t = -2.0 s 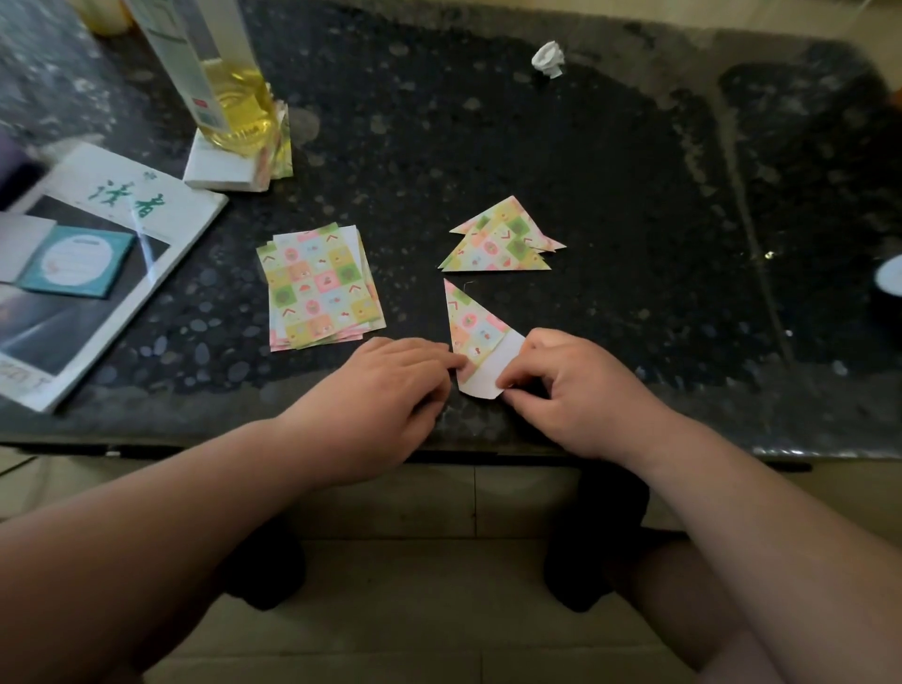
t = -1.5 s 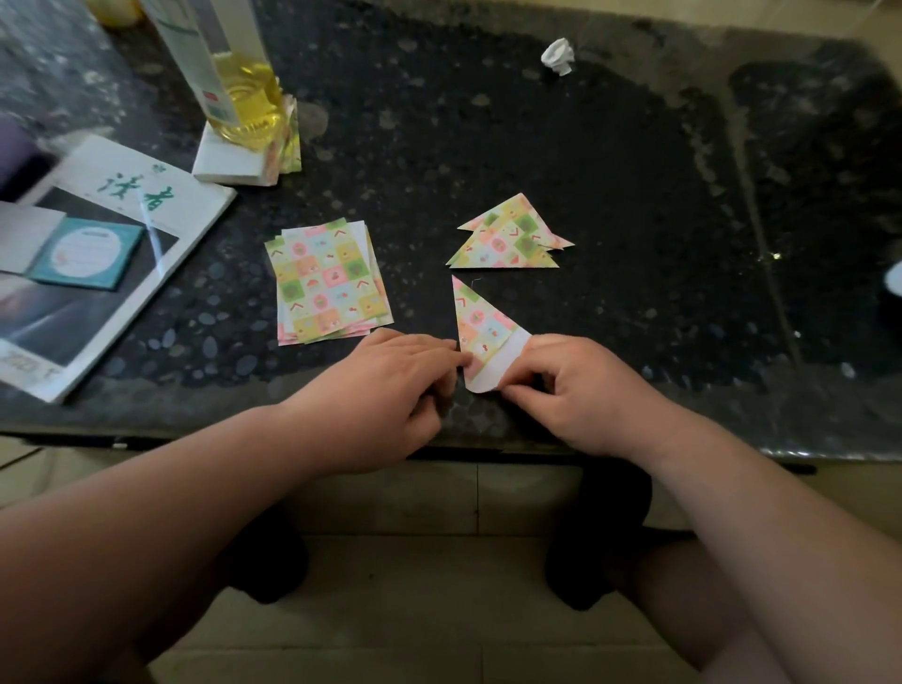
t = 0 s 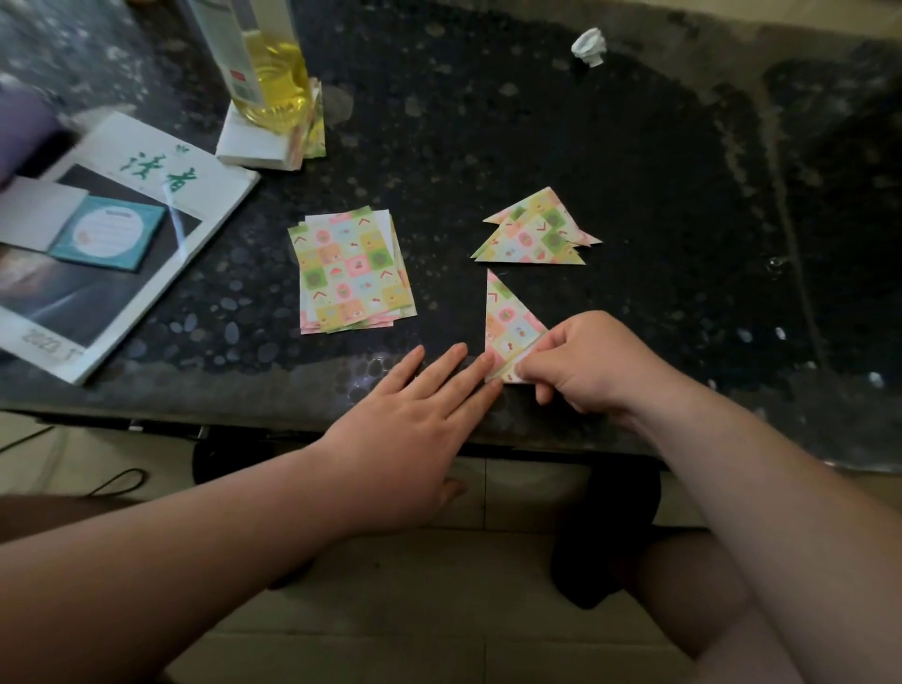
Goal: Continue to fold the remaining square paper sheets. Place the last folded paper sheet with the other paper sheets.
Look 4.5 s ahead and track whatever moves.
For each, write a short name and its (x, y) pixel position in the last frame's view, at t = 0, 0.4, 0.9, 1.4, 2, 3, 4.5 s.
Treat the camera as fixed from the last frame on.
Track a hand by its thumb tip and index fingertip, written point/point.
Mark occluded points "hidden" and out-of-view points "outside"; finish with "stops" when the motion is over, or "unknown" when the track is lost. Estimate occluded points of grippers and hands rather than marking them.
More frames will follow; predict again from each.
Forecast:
left hand: (479, 473)/(504, 361) (463, 511)/(471, 412) (490, 493)/(485, 390) (496, 450)/(504, 350) (494, 401)/(501, 371) (492, 377)/(494, 385) (490, 393)/(495, 374)
right hand: (521, 370)/(521, 383) (527, 370)/(523, 383) (547, 394)/(530, 376) (514, 376)/(522, 389) (515, 377)/(522, 386) (521, 385)/(525, 395) (508, 364)/(517, 380)

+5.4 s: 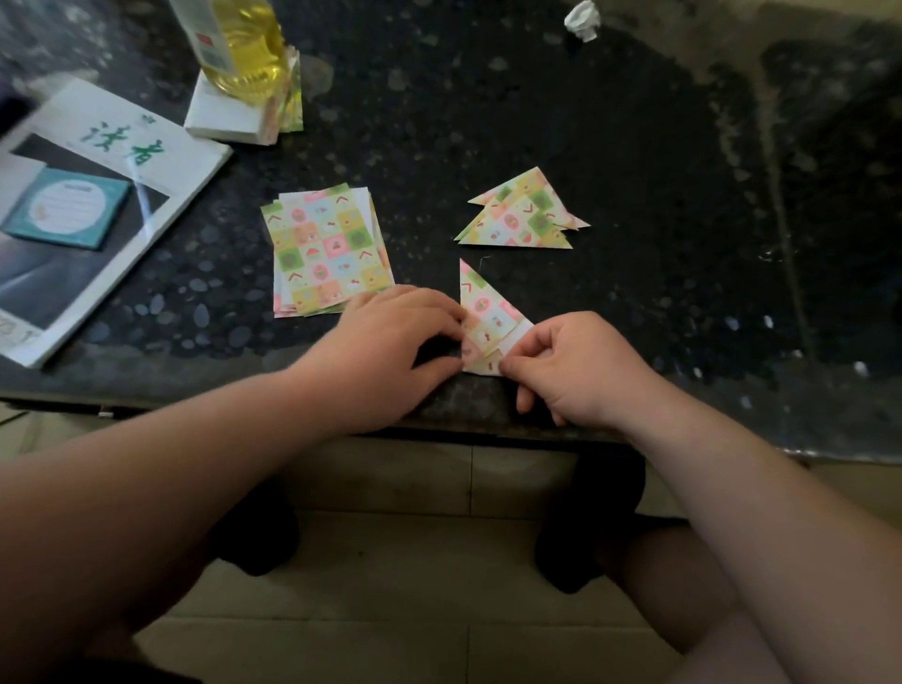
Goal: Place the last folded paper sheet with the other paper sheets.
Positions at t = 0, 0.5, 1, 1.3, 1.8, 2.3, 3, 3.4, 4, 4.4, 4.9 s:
left hand: (467, 355)/(476, 328) (448, 413)/(483, 352) (436, 433)/(475, 387) (436, 434)/(478, 390) (441, 439)/(483, 354) (447, 442)/(477, 349) (448, 444)/(478, 350) (449, 444)/(479, 352) (450, 439)/(481, 346) (449, 438)/(481, 347) (447, 472)/(457, 369)
right hand: (501, 357)/(507, 378) (494, 356)/(508, 375) (491, 383)/(481, 377) (481, 385)/(471, 384) (483, 370)/(499, 388) (502, 368)/(499, 381) stops

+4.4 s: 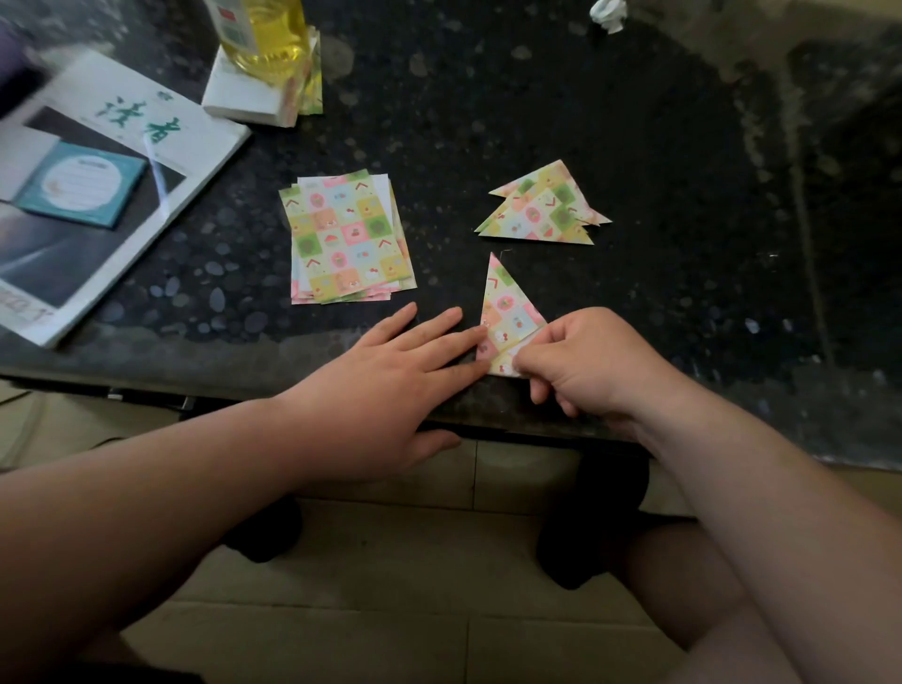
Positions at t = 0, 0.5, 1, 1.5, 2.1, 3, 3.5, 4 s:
left hand: (467, 432)/(502, 341) (463, 466)/(475, 363) (441, 452)/(488, 363) (445, 479)/(474, 363) (443, 480)/(473, 361) (452, 489)/(474, 367) (451, 487)/(470, 365) (446, 501)/(472, 369)

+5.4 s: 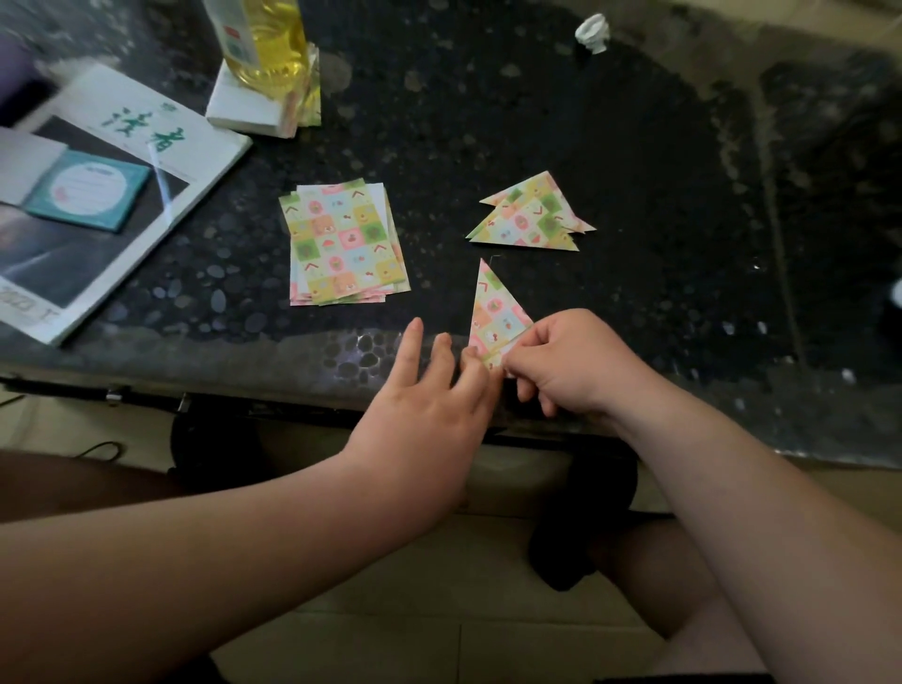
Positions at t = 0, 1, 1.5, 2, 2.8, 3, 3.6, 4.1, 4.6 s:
patterned origami paper sheet: (496, 320) (501, 322) (505, 327) (500, 323) (502, 330) (501, 323) (530, 285) (522, 304) (487, 349)
left hand: (482, 448)/(505, 343) (448, 478)/(452, 370) (498, 404)/(487, 355) (471, 362)/(449, 377) (491, 369)/(491, 340) (481, 365)/(486, 320) (474, 298)/(481, 304) (463, 299)/(461, 299) (436, 332)/(451, 325)
right hand: (513, 363)/(509, 379) (498, 367)/(512, 391) (538, 377)/(548, 389) (505, 367)/(511, 379) (499, 367)/(534, 324) (508, 355)/(515, 361) (518, 305)/(507, 296) (517, 309)/(509, 311) (527, 398)/(484, 349)

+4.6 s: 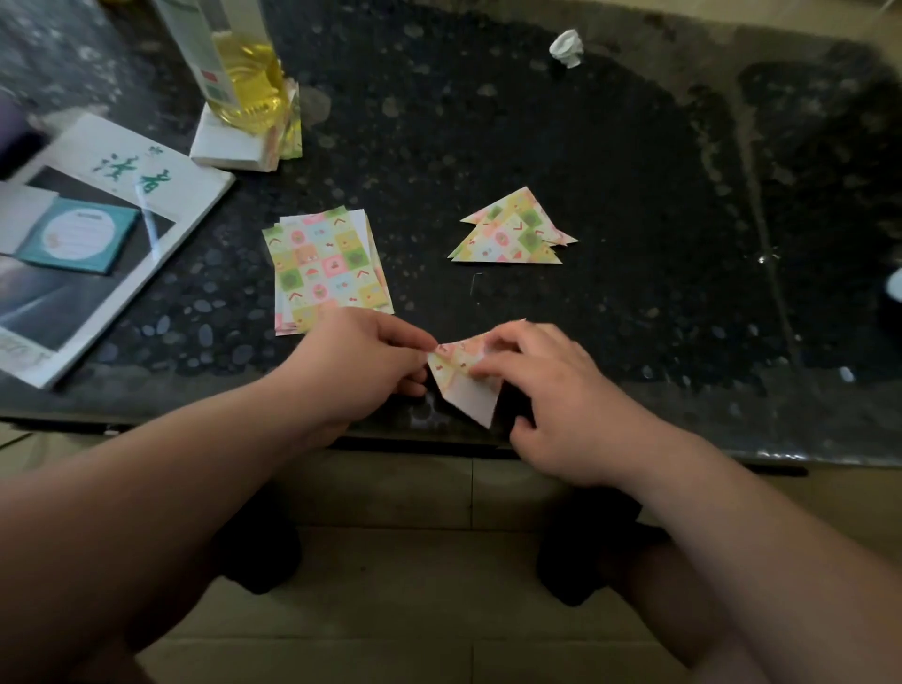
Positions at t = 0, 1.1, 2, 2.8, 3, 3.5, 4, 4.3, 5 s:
left hand: (421, 355)/(434, 347) (440, 377)/(441, 372) (439, 380)/(449, 379) (438, 408)/(438, 377) (481, 540)/(456, 425) (488, 498)/(478, 380) (493, 502)/(491, 386) (492, 499)/(491, 386) (486, 489)/(472, 367)
right hand: (515, 416)/(469, 369) (489, 397)/(489, 389) (489, 420)/(487, 379) (481, 356)/(505, 379) (484, 350)/(506, 373) (480, 349)/(504, 370) (479, 349)/(499, 367) stops

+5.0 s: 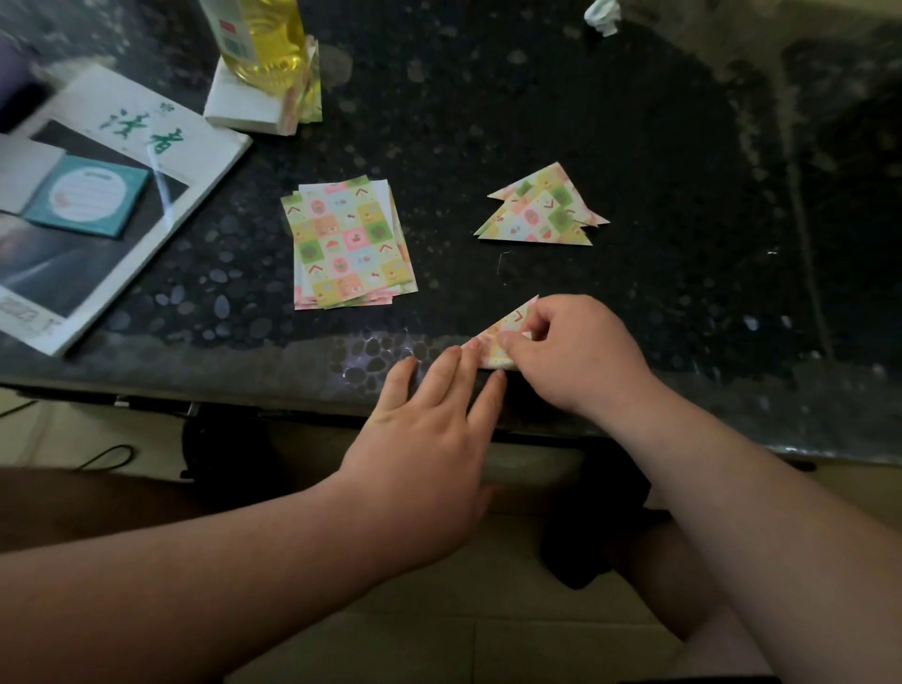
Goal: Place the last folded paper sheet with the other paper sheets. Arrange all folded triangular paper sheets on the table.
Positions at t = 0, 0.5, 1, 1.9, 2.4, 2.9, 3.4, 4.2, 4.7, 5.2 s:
left hand: (511, 475)/(501, 349) (489, 484)/(466, 368) (520, 466)/(502, 337) (519, 476)/(489, 357) (528, 472)/(504, 344) (523, 468)/(498, 343) (528, 465)/(500, 338) (534, 466)/(512, 342) (560, 493)/(528, 352) (550, 497)/(493, 353)
right hand: (503, 329)/(522, 347) (503, 326)/(526, 346) (514, 336)/(538, 361) (546, 334)/(534, 347) (531, 344)/(535, 334) (537, 350)/(535, 346) (519, 336)/(525, 351) stops

